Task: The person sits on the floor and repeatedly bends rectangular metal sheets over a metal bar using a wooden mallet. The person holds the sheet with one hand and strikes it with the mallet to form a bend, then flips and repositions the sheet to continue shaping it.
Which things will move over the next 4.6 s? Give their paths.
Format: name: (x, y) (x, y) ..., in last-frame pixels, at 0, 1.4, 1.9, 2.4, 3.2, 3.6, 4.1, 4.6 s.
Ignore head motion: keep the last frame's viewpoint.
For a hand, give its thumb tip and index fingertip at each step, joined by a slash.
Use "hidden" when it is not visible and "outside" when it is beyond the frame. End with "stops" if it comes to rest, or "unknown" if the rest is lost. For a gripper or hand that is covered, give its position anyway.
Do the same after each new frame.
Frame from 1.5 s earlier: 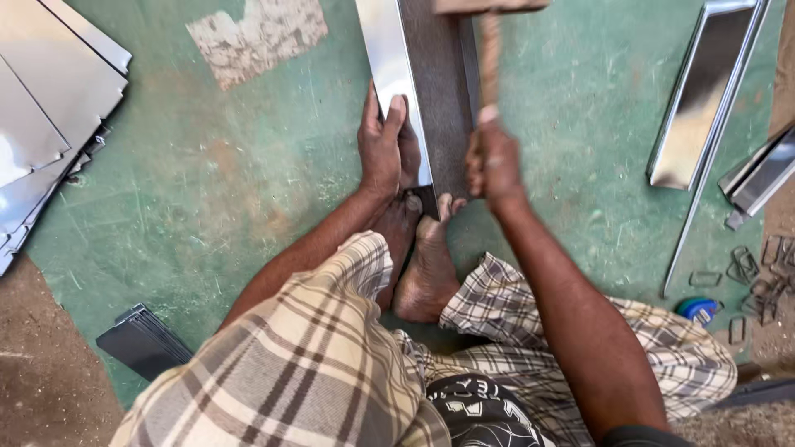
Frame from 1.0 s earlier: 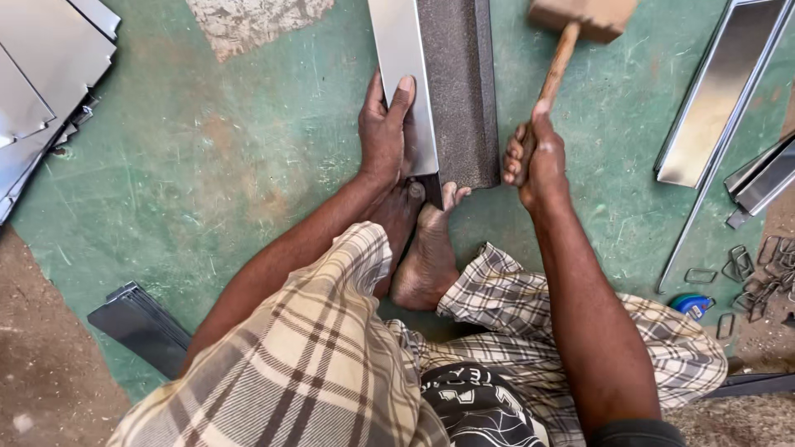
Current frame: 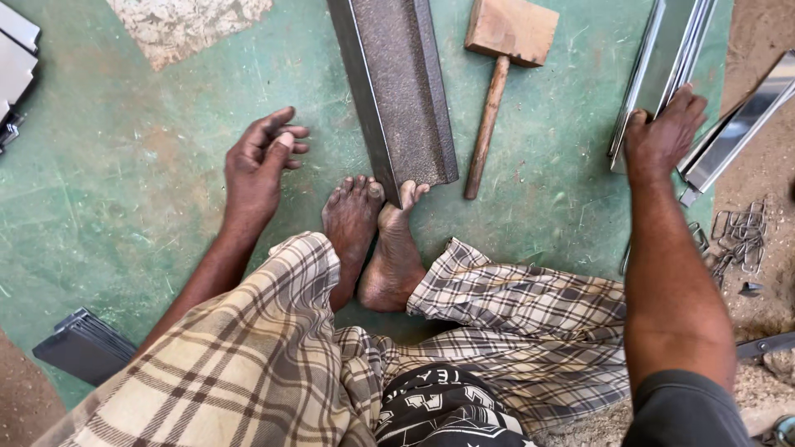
wooden mallet: (502, 65) (502, 65) (502, 65) (502, 65) (502, 65) (502, 65) (545, 89) (623, 144)
shiny rectangular metal sheet: (661, 68) hidden hidden (648, 110) stops
shiny rectangular metal sheet: (82, 351) (149, 343) (143, 344) (161, 215) (298, 110) (284, 118) (288, 127) (291, 132)
left hand: (285, 138)/(287, 114) (186, 310)/(121, 331) (176, 316)/(130, 343) (218, 204)/(202, 164) (371, 147)/(346, 68) (362, 123)/(360, 85) (363, 119)/(360, 78) (360, 115)/(358, 78)

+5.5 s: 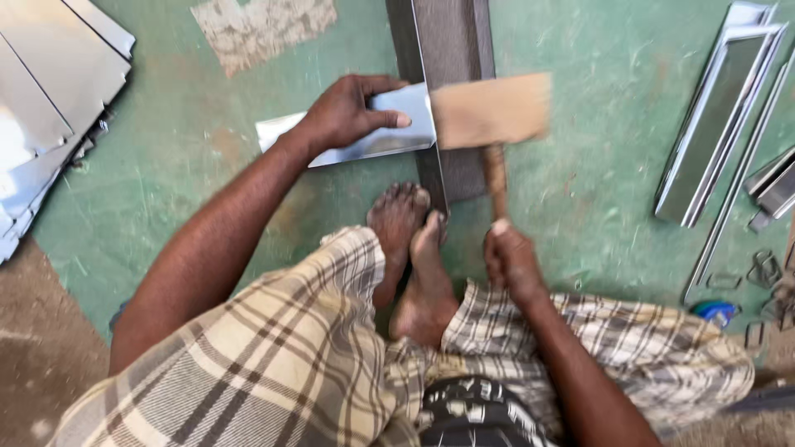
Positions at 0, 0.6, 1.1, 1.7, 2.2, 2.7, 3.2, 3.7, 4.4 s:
wooden mallet: (493, 147) (506, 143) (585, 146) (522, 122) (569, 132) (569, 132) (569, 132) (575, 130) (743, 280)
shiny rectangular metal sheet: (350, 132) (351, 131) (352, 129) (352, 131) (351, 139) (350, 146) (362, 146) stops
right hand: (527, 219)/(504, 247) (523, 218)/(502, 246) (546, 223)/(521, 243) (527, 212)/(518, 233) (533, 174)/(535, 159) (454, 124)/(453, 118) (452, 125)/(448, 111) (549, 203)/(560, 209) (609, 297)/(588, 257)

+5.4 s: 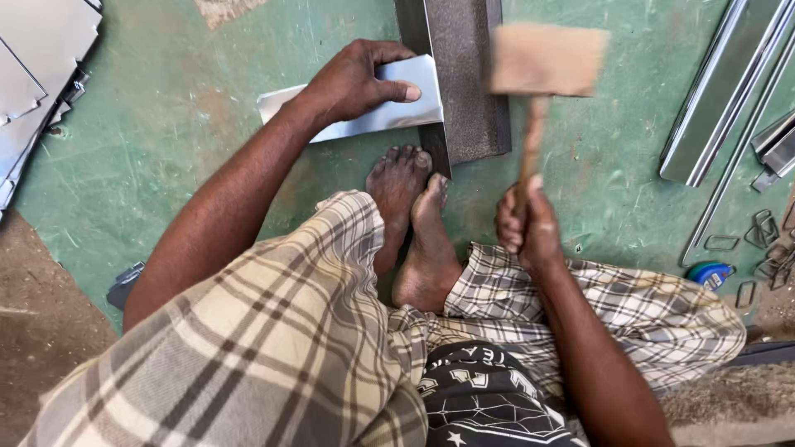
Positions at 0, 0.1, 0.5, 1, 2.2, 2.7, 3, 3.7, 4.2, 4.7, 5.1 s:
wooden mallet: (540, 99) (632, 107) (569, 139) (497, 109) (492, 109) (753, 248) (745, 119) (620, 130) (549, 37) (579, 19) outside
shiny rectangular metal sheet: (354, 103) (351, 105) (347, 102) (348, 113) (397, 33) (402, 32) (402, 35) (404, 33) (409, 24) (416, 43) (417, 51)
left hand: (414, 99)/(415, 68) (412, 99)/(413, 67) (405, 100)/(395, 64) (292, 147)/(290, 115) (410, 60)/(397, 34) (414, 63)/(398, 37) (417, 64)/(399, 34) (418, 55)/(408, 26) (428, 78)/(418, 43) outside outside
right hand: (536, 176)/(509, 209) (568, 175)/(526, 205) (527, 200)/(515, 206) (506, 186)/(493, 215) (502, 190)/(490, 218) (593, 250)/(567, 223) (594, 206)/(558, 203) (538, 196)/(521, 206) (542, 119)/(538, 151) (560, 121)/(534, 151) (521, 87)/(504, 124)

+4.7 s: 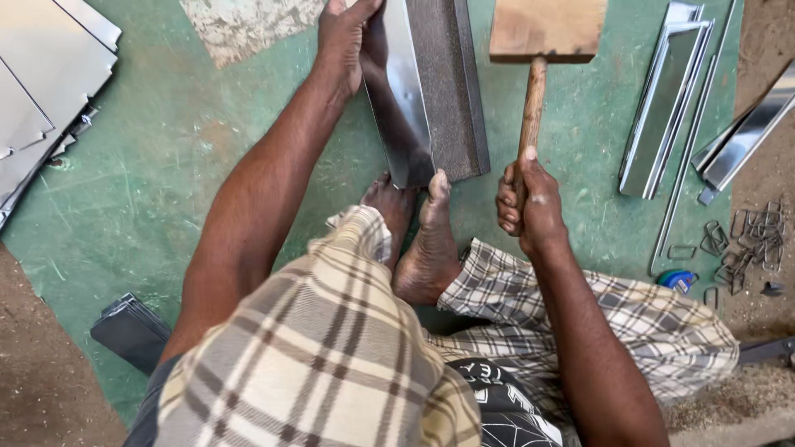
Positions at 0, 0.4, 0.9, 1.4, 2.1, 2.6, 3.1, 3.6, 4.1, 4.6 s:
wooden mallet: (538, 65) (471, 36) outside (487, 82) (467, 148) (453, 81) (473, 20) (458, 90) (556, 133) (547, 124)
shiny rectangular metal sheet: (397, 87) (398, 94) (396, 90) (388, 91) (382, 103) (383, 100) (383, 86) (384, 95) stops
left hand: outside outside outside outside (364, 48)/(352, 38) (367, 20)/(357, 22) (375, 9)/(364, 6) (372, 31)/(359, 19) outside (404, 185)/(350, 109)
right hand: (529, 151)/(510, 178) (493, 122)/(480, 155) (505, 103)/(498, 127) (495, 182)/(489, 205) (502, 220)/(490, 246) (512, 198)/(489, 229) (516, 110)/(490, 136) (509, 158)/(496, 185) (530, 205)/(502, 221) (538, 197)/(512, 230)

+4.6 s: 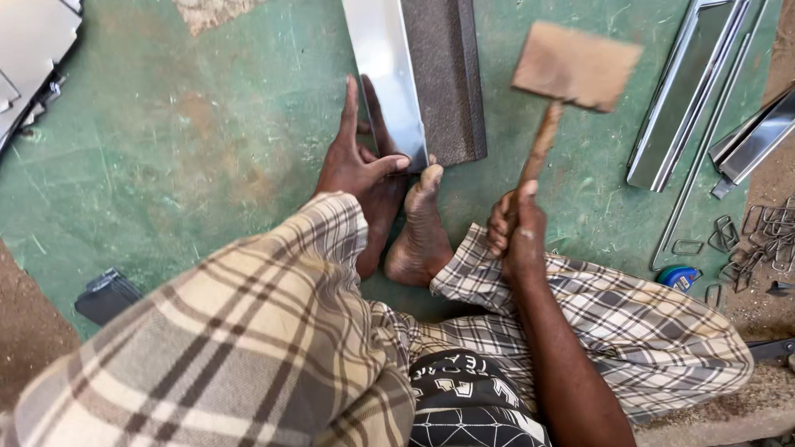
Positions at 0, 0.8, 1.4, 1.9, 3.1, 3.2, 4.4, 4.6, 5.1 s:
wooden mallet: (556, 104) (555, 85) (551, 53) outside (539, 117) (678, 113) (502, 63) (498, 54) (509, 86)
shiny rectangular metal sheet: (386, 72) (388, 56) (391, 43) (391, 28) (390, 45) (392, 47) (393, 33) (391, 42) (401, 48)
left hand: (402, 165)/(347, 81) (398, 116)/(359, 14) (403, 122)/(369, 15) (409, 127)/(378, 22) (395, 93)/(390, 72) (397, 90)/(391, 71) (405, 86)/(403, 74) (410, 115)/(410, 98) outside
right hand: (541, 183)/(512, 216) (534, 180)/(503, 206) (532, 140)/(500, 169) (534, 72)/(503, 110) (534, 213)/(513, 233) (606, 220)/(573, 220) (505, 150)/(507, 178) (501, 145)/(505, 170) (510, 169)/(503, 197)

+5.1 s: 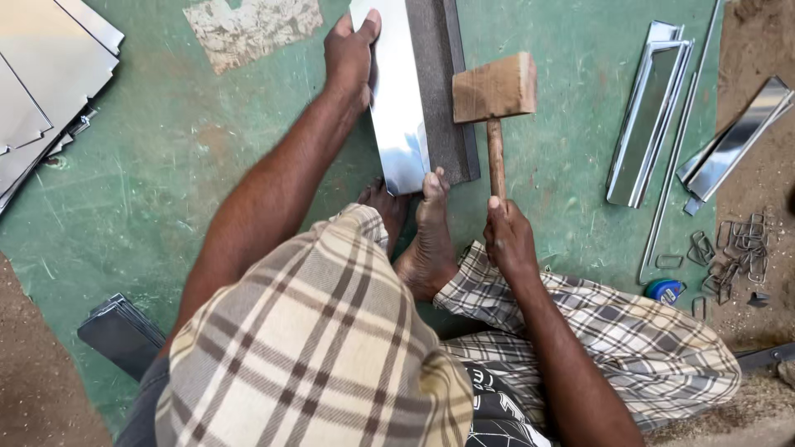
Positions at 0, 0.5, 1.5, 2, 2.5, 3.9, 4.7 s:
wooden mallet: (493, 120) (703, 101) (680, 115) (515, 95) (456, 48) (623, 126) (528, 56)
right hand: (499, 194)/(494, 221) (604, 141)/(559, 133) (555, 213)/(525, 221) (510, 180)/(493, 210) (517, 122)/(489, 149) (562, 218)/(527, 227) (508, 152)/(486, 178)

